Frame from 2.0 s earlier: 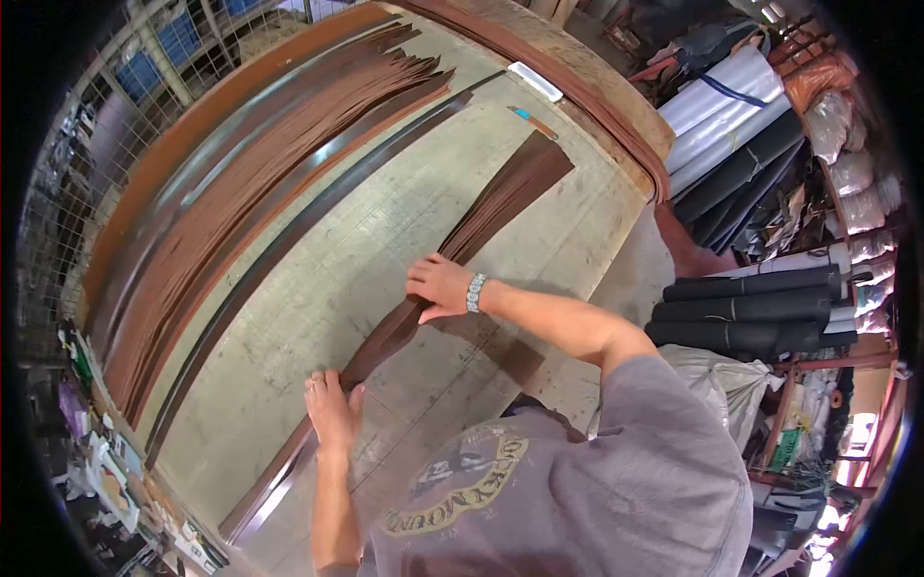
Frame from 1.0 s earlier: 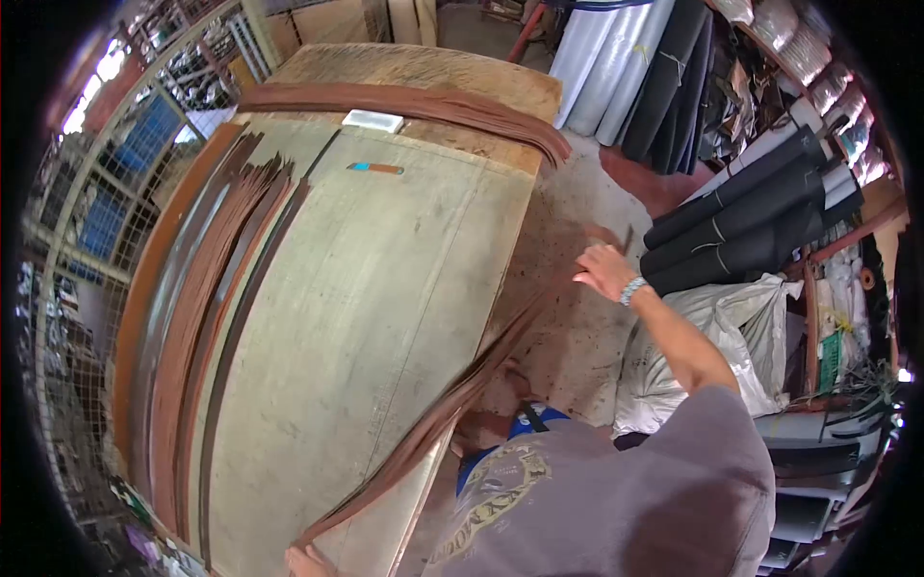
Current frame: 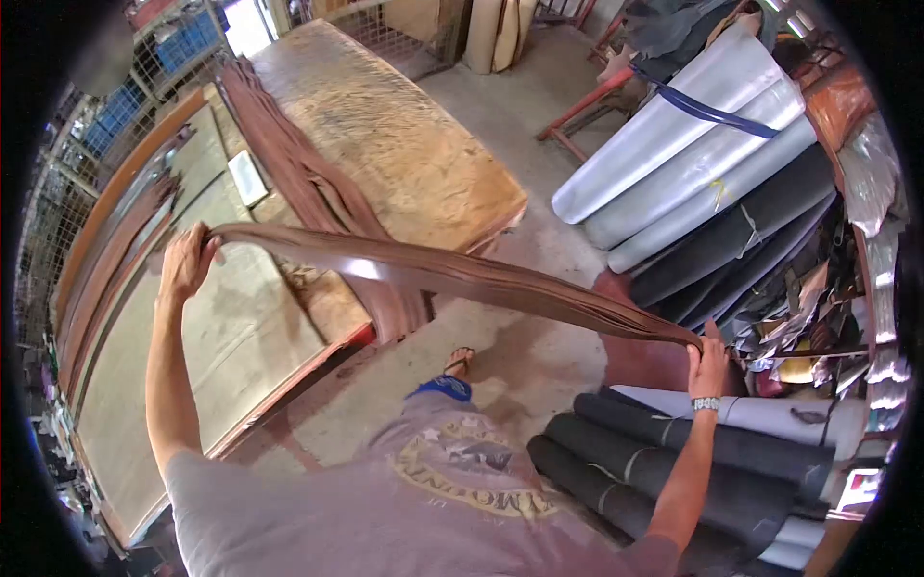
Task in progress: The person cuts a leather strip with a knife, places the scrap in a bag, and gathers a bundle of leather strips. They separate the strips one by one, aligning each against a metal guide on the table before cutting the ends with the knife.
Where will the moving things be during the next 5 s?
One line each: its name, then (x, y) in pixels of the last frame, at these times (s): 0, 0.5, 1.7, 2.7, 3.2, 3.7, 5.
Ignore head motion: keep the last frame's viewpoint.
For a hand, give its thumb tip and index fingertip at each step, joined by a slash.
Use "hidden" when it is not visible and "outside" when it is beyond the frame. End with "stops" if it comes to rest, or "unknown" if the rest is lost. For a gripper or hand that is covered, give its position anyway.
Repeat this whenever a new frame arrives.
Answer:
bundle of brown leather strips: (469, 277) (445, 158) (314, 89) (337, 184) (341, 205) (341, 199) (293, 140)
left hand: (215, 241)/(202, 240) (295, 129)/(278, 132) (426, 210)/(429, 220) (391, 218)/(386, 228) (405, 241)/(399, 255) (402, 241)/(371, 249) (334, 175)/(305, 179)
right hand: (692, 346)/(702, 339) (657, 195)/(660, 194) (290, 10)/(283, 8) (302, 110)/(291, 118) (300, 120)/(290, 129) (295, 124)/(285, 131) (249, 77)/(233, 72)

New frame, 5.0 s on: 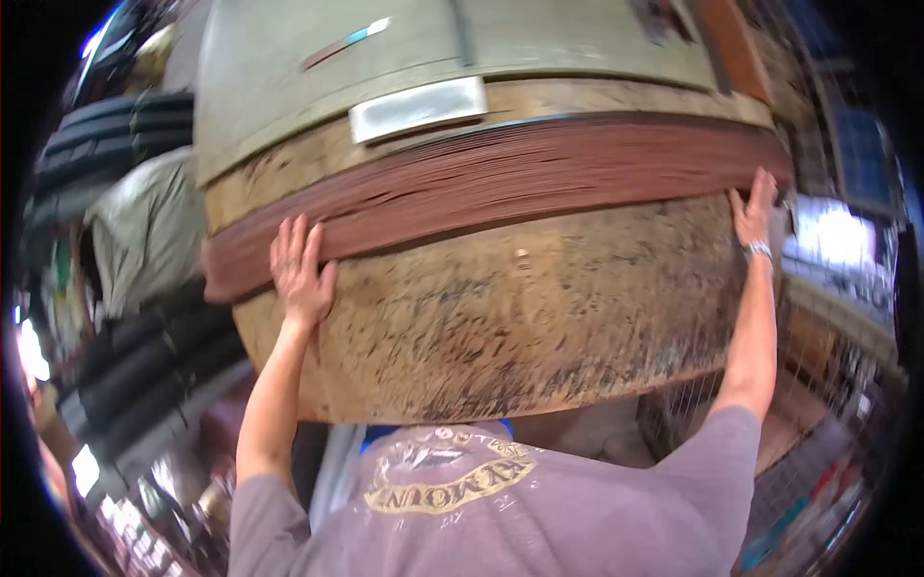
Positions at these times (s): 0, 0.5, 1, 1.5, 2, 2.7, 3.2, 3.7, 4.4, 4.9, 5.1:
bundle of brown leather strips: (527, 206) (435, 214) (351, 235) (357, 242) hidden hidden hidden hidden hidden hidden hidden
left hand: (330, 263)/(319, 224) (323, 271)/(302, 236) (245, 300)/(228, 276) (241, 390)/(244, 390) (167, 310)/(173, 309) (172, 212)/(175, 213) (183, 20)/(185, 13) outside outside outside outside
right hand: (732, 188)/(759, 165) (608, 185)/(639, 153) (368, 240)/(390, 204) (367, 230)/(397, 194) (298, 204)/(348, 213) (297, 206)/(335, 222) (250, 48)/(270, 37) (247, 35)/(267, 26) (246, 36)/(269, 29) stops

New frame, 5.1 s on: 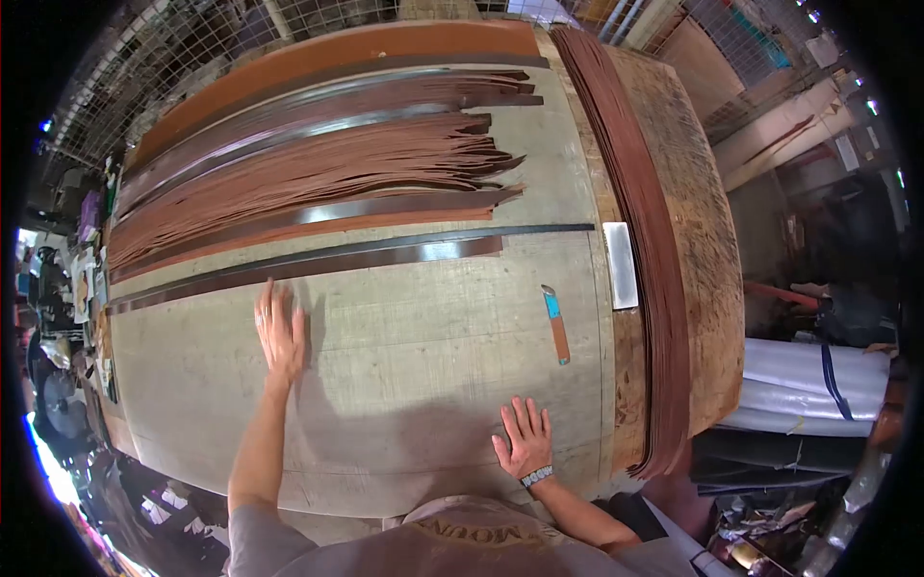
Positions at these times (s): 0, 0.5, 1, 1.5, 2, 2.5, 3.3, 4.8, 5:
single brown leather strip: (300, 130) (300, 130) (300, 130) (324, 132) (329, 131) (333, 134) (330, 151) (313, 122) (293, 124)
left hand: (298, 311)/(285, 290) (423, 115)/(409, 89) (423, 121)/(413, 100) (428, 119)/(402, 90) (430, 119)/(401, 89) (425, 113)/(390, 85) (356, 95)/(374, 109) (381, 88)/(380, 76) (353, 81)/(374, 80)
right hand: (497, 438)/(505, 408) (497, 439)/(505, 413) (516, 157)/(519, 143) (507, 117)/(510, 112) (516, 108)/(517, 106) (512, 97)/(519, 93) (486, 183)/(493, 184) (510, 67)/(506, 65) (506, 36)/(501, 33)

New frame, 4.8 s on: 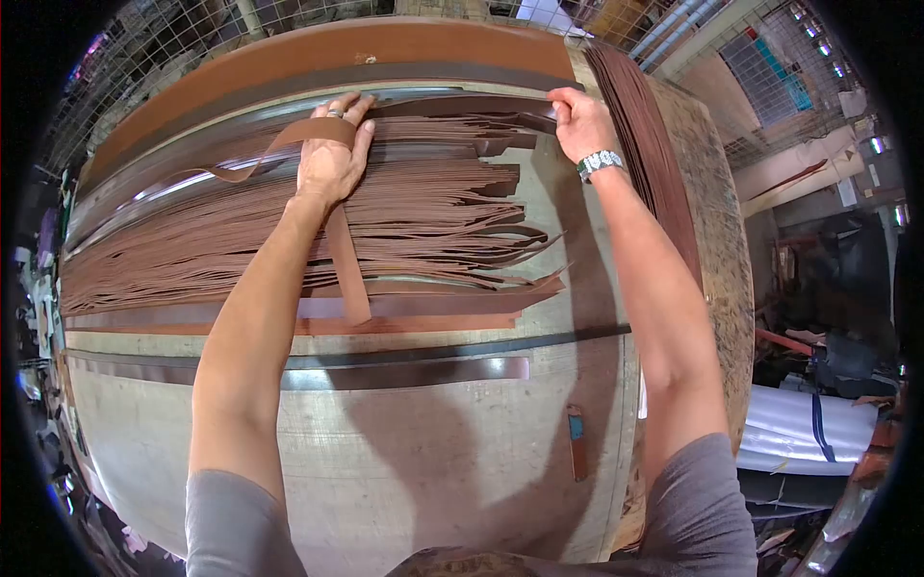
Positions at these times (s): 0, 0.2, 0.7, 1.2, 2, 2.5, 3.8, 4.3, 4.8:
bundle of brown leather strips with uneven ends: (267, 133) (267, 133) (267, 133) (267, 133) (267, 133) (267, 133) (256, 125) (238, 124) (61, 222)
single brown leather strip: (282, 140) (254, 143) (224, 160) (270, 140) (265, 142) (265, 142) (266, 143) (268, 139) (258, 222)
single brown leather strip: (310, 113) (312, 105) (225, 144) (292, 123) (292, 125) (292, 125) (289, 126) (287, 122) (245, 213)
left hand: (366, 118)/(365, 97) (320, 110)/(354, 107) (190, 160)/(221, 200) (349, 130)/(338, 111) (347, 133)/(338, 111) (347, 133)/(338, 110) (347, 133)/(339, 123) (341, 126)/(338, 118) (317, 183)/(379, 203)
right hand: (558, 102)/(550, 97) (584, 63)/(574, 55) (551, 373)/(546, 344) (541, 123)/(535, 111) (539, 138)/(533, 129) (541, 133)/(536, 125) (524, 116)/(515, 98) (522, 90)/(521, 77) (518, 2)/outside

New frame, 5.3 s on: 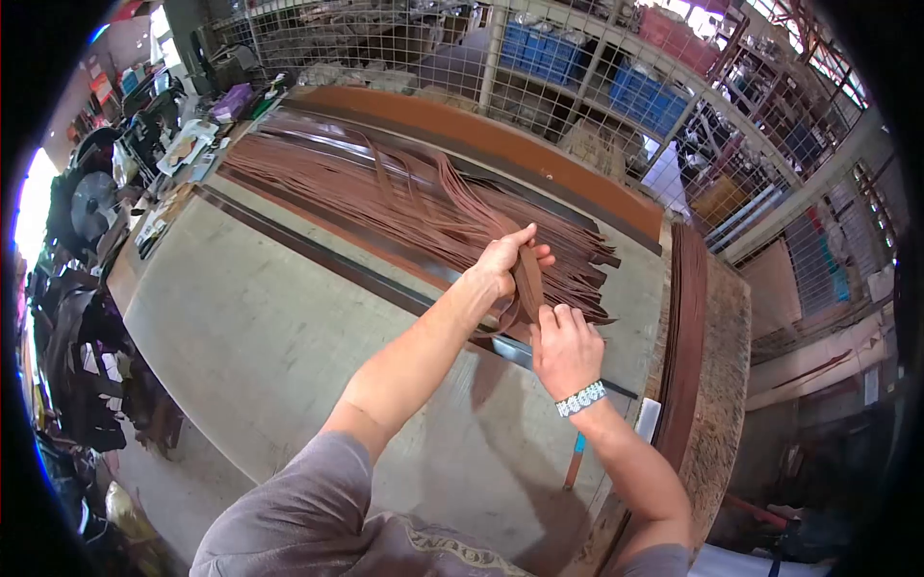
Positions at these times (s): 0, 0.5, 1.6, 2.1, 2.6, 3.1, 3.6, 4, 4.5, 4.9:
bundle of brown leather strips with uneven ends: (445, 170) (336, 177) (295, 13) (329, 28) (387, 59) (339, 360) (282, 380) (264, 370) (248, 362) (278, 352)
left hand: (530, 218)/(531, 240) (479, 269)/(478, 274) (285, 41)/(295, 37) (167, 50)/(168, 40) (141, 193)/(148, 180) (217, 302)/(218, 288) (175, 310)/(181, 300) (188, 342)/(197, 314) (207, 354)/(211, 324) (206, 327)/(207, 309)
right hand: (536, 325)/(548, 310) (399, 258)/(460, 262) (281, 62)/(320, 36) (224, 54)/(274, 26) (245, 328)/(316, 377) (447, 468)/(467, 475) (518, 515)/(541, 516) (327, 454)/(348, 432) (270, 392)/(274, 362) (285, 374)/(290, 361)

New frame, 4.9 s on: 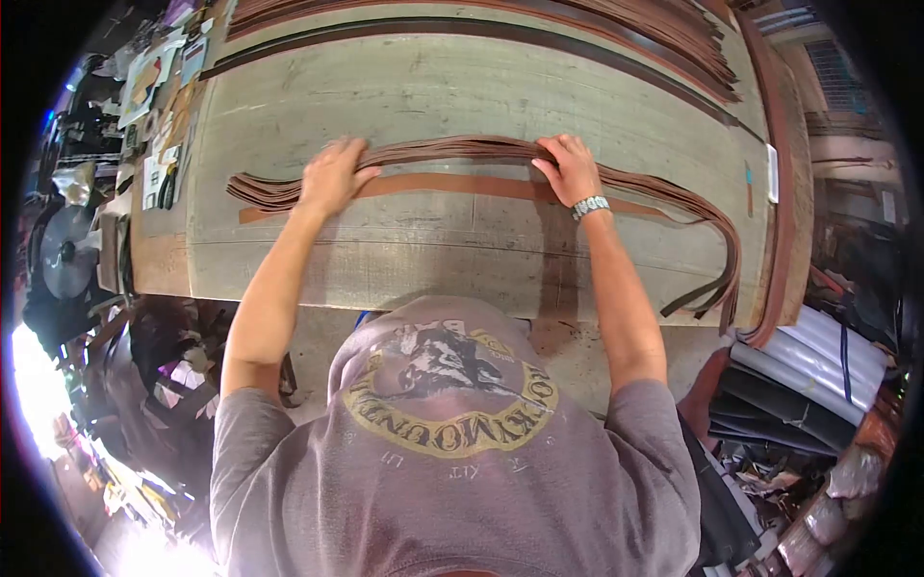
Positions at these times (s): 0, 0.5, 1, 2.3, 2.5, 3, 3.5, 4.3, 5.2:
bundle of brown leather strips with uneven ends: (491, 149) (478, 149) (470, 170) (319, 168) (317, 164) (302, 172) (304, 171) (271, 174) (284, 169)
left hand: (370, 170)/(356, 148) (350, 215)/(343, 191) (392, 182)/(378, 176) (232, 202)/(217, 184) (239, 196)/(229, 182) (207, 216)/(182, 192) (209, 221)/(195, 184) (213, 211)/(200, 198) (219, 207)/(208, 204)
right hand: (537, 162)/(539, 143) (509, 161)/(509, 135) (445, 174)/(444, 147) (260, 200)/(256, 158) (258, 193)/(253, 160) (222, 212)/(215, 186) (227, 205)/(215, 186) (224, 210)/(219, 188) (220, 197)/(225, 188)

